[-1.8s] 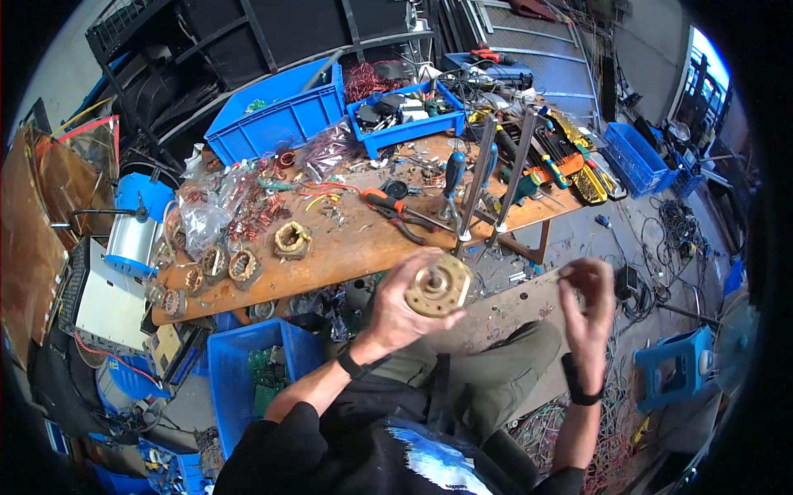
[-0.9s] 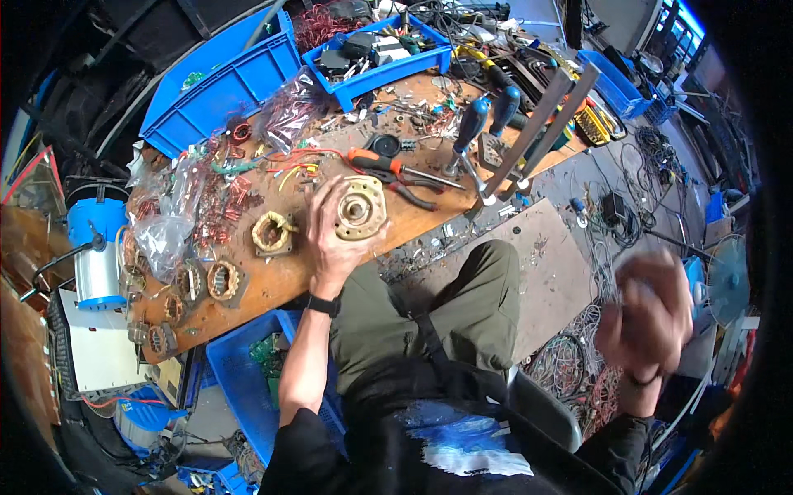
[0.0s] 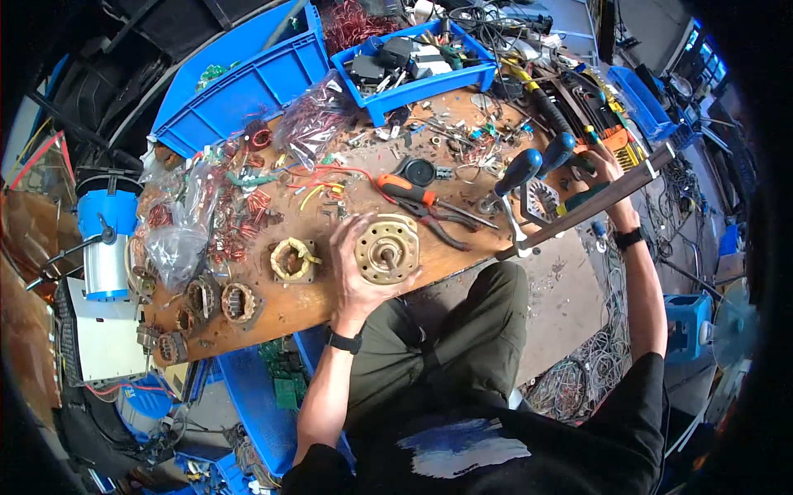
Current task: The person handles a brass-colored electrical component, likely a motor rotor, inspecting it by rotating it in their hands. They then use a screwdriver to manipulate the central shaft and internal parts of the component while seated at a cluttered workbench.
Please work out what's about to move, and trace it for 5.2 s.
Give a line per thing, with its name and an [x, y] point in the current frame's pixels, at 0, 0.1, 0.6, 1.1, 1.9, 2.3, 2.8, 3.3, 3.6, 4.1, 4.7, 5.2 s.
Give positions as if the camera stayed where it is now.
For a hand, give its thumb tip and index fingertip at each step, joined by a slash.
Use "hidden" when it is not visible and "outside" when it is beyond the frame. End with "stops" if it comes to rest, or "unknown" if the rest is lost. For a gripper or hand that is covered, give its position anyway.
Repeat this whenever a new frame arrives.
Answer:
green-handled screwdriver: [582, 163] [595, 168] [636, 325] [457, 301] [393, 314] [381, 316] [423, 295] [489, 302] [511, 290] [422, 287] [420, 278] [387, 290]
left hand: [417, 268]/[365, 220] [419, 267]/[368, 219] [424, 267]/[376, 219] [422, 265]/[374, 216] [422, 265]/[385, 213] [426, 268]/[386, 218] [421, 267]/[381, 215] [418, 265]/[370, 215] [415, 262]/[364, 214] [421, 266]/[382, 216] stops
right hand: [588, 175]/[586, 155] [609, 182]/[606, 164] [653, 315]/[701, 287] [454, 307]/[469, 281] [416, 287]/[437, 290] [423, 303]/[448, 324] [423, 303]/[454, 258] [485, 293]/[505, 256] [502, 280]/[533, 249] [441, 289]/[460, 250] [445, 282]/[469, 246] [388, 277]/[412, 277]

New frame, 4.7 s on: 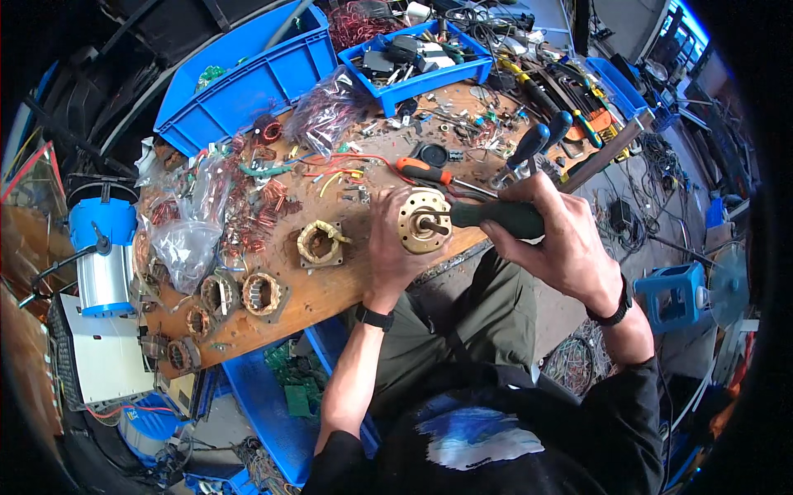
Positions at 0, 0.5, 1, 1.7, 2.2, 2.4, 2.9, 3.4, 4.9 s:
green-handled screwdriver: [483, 217] [466, 223] [452, 225] [463, 121] [429, 123] stops
orange and black screwdriver: [435, 176] [435, 176] [435, 176] [435, 176] [420, 173] [430, 170] [522, 139] [559, 211] [522, 257]
right hand: [488, 233]/[508, 197] [449, 224]/[469, 223] [471, 231]/[493, 252] [474, 97]/[486, 99] [414, 165]/[417, 147] [418, 171]/[419, 153] [549, 88]/[538, 90] [624, 198]/[571, 201] [562, 293]/[509, 260]

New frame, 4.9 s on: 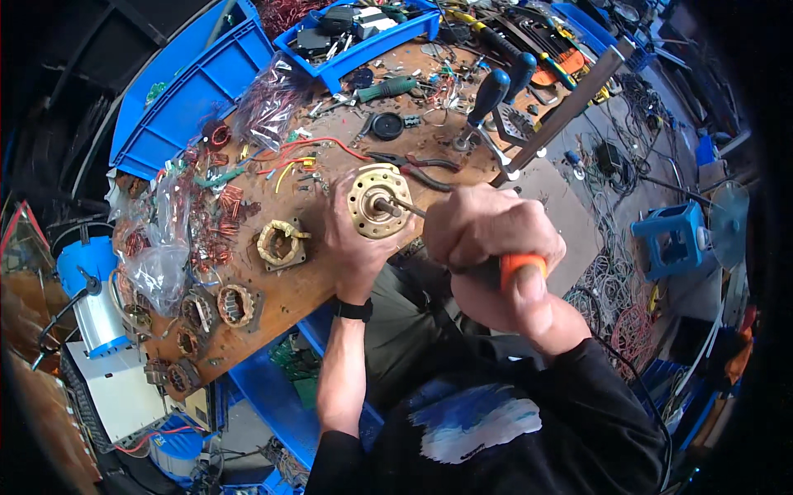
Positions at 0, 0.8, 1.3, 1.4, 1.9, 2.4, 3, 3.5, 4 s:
brass-colored motor with central shaft: [378, 203] [377, 201] [379, 202] [379, 201] [381, 200] [388, 197] [395, 187] stops
orange and black screwdriver: [477, 245] [498, 216] [485, 226] [483, 225] [488, 210] [475, 200] [492, 168] [469, 223] [483, 200]
left hand: [409, 214]/[353, 174] [410, 211]/[351, 176] [411, 211]/[355, 174] [411, 211]/[355, 174] [413, 207]/[356, 173] [418, 213]/[359, 170] [420, 193]/[364, 162] stops
right hand: [530, 297]/[464, 248] [542, 197]/[505, 216] [512, 227]/[479, 241] [525, 234]/[487, 251] [527, 249]/[518, 236] [478, 215]/[486, 165] [510, 178]/[508, 140] [495, 217]/[474, 173] [512, 200]/[492, 163]

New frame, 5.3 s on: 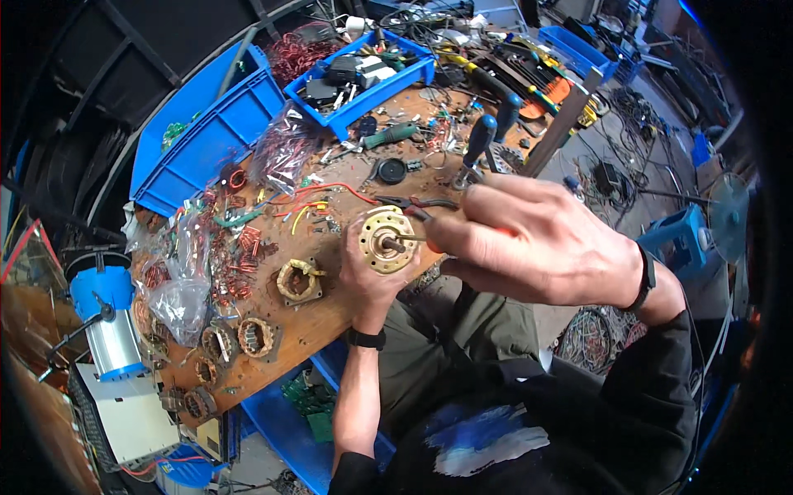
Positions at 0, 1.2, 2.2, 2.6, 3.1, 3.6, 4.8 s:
brass-colored motor with central shaft: [387, 240] [376, 240] [376, 241] [387, 227] [371, 252] [385, 240] [383, 239]
orange and black screwdriver: [465, 244] [462, 220] [389, 286] [443, 266] [526, 191] [499, 219] [492, 232]
left hand: [419, 250]/[363, 219] [416, 253]/[362, 217] [408, 258]/[352, 231] [412, 260]/[354, 232] [411, 252]/[356, 223] [416, 245]/[363, 217] [412, 249]/[355, 215]
right hand: [472, 265]/[454, 234] [447, 266]/[456, 219] [491, 341]/[470, 236] [495, 357]/[461, 274] [551, 233]/[535, 114] [509, 237]/[523, 194] [508, 259]/[505, 231]

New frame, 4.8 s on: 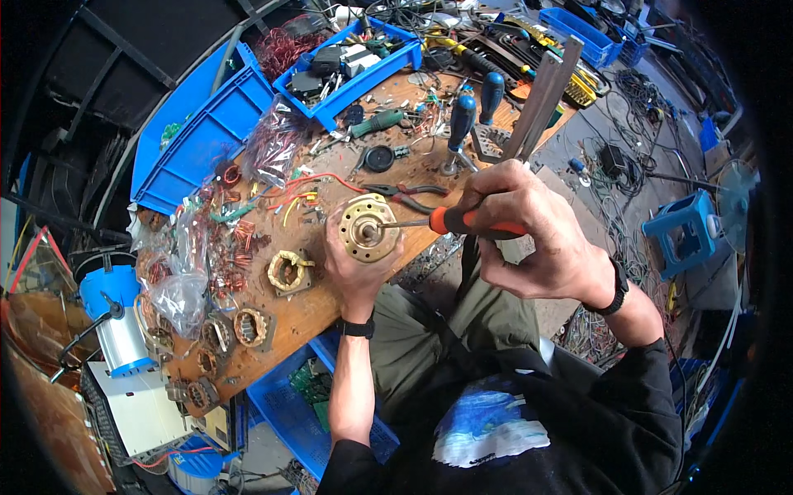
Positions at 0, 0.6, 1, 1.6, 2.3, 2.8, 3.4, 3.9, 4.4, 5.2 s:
orange and black screwdriver: [462, 220] [464, 217] [464, 217] [477, 207] [438, 253] [415, 259] [416, 248] [413, 243] [410, 263] [414, 240]
right hand: [484, 248]/[473, 219] [486, 239]/[475, 214] [486, 241]/[473, 211] [494, 227]/[494, 192] [444, 285]/[428, 255] [430, 287]/[416, 264] [430, 275]/[407, 252] [435, 271]/[405, 248] [429, 285]/[400, 279] [433, 263]/[403, 247]

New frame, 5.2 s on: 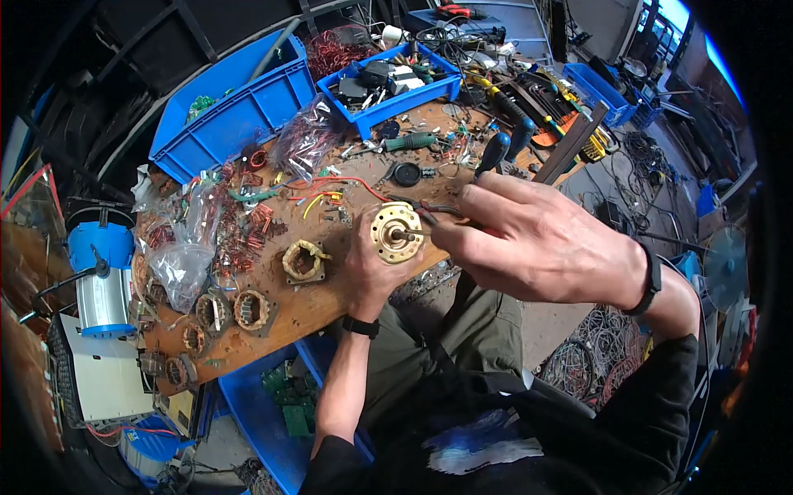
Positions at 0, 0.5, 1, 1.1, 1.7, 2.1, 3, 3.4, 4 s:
orange and black screwdriver: [465, 235] [467, 234] [466, 228] [462, 225] [473, 226] [474, 224] [465, 219] stops
right hand: [473, 259]/[459, 237] [476, 261]/[466, 243] [472, 247]/[464, 232] [477, 244]/[468, 230] [479, 248]/[471, 233] [480, 250]/[469, 225] [478, 243]/[450, 221] [479, 239]/[449, 207] [474, 239]/[446, 204]

